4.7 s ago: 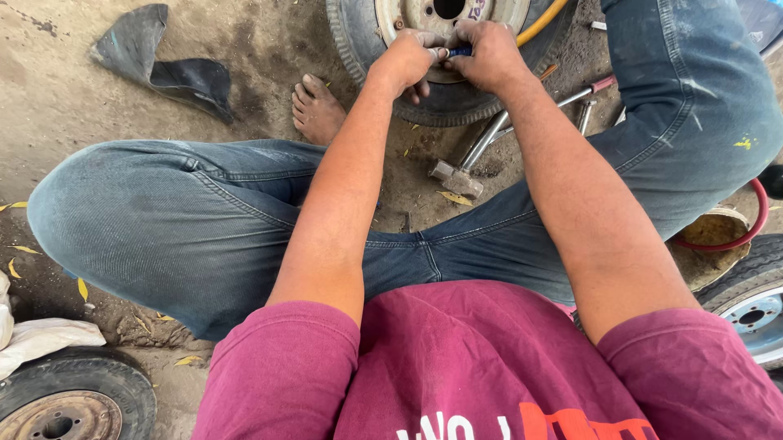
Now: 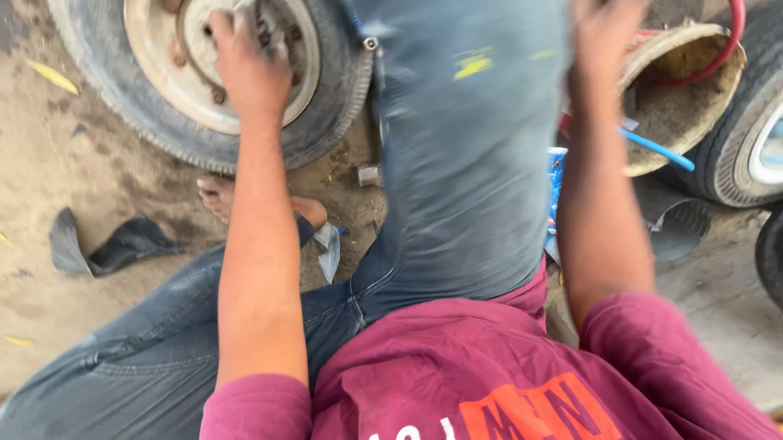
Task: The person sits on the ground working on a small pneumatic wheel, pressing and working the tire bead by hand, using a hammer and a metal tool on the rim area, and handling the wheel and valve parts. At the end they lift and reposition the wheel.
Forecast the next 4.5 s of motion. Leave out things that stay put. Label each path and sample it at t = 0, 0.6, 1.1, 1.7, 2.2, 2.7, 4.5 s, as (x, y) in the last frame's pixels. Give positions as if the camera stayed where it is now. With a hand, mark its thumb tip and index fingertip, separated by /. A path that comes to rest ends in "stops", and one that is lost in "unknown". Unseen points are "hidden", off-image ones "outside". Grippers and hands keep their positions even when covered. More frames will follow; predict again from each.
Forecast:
metal T-handle wrench: hidden hidden hidden hidden outside outside (291, 30)
left hand: (280, 34)/(253, 8) (294, 65)/(263, 37) (293, 57)/(273, 25) (285, 41)/(254, 10) (288, 36)/(268, 4) (295, 33)/(276, 13) (290, 23)/(262, 1)

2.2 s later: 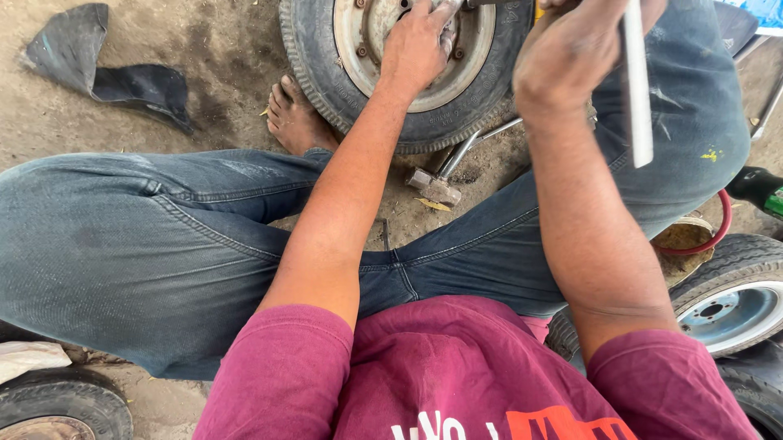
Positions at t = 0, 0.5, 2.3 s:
metal T-handle wrench: (634, 55) (630, 59) (525, 38)

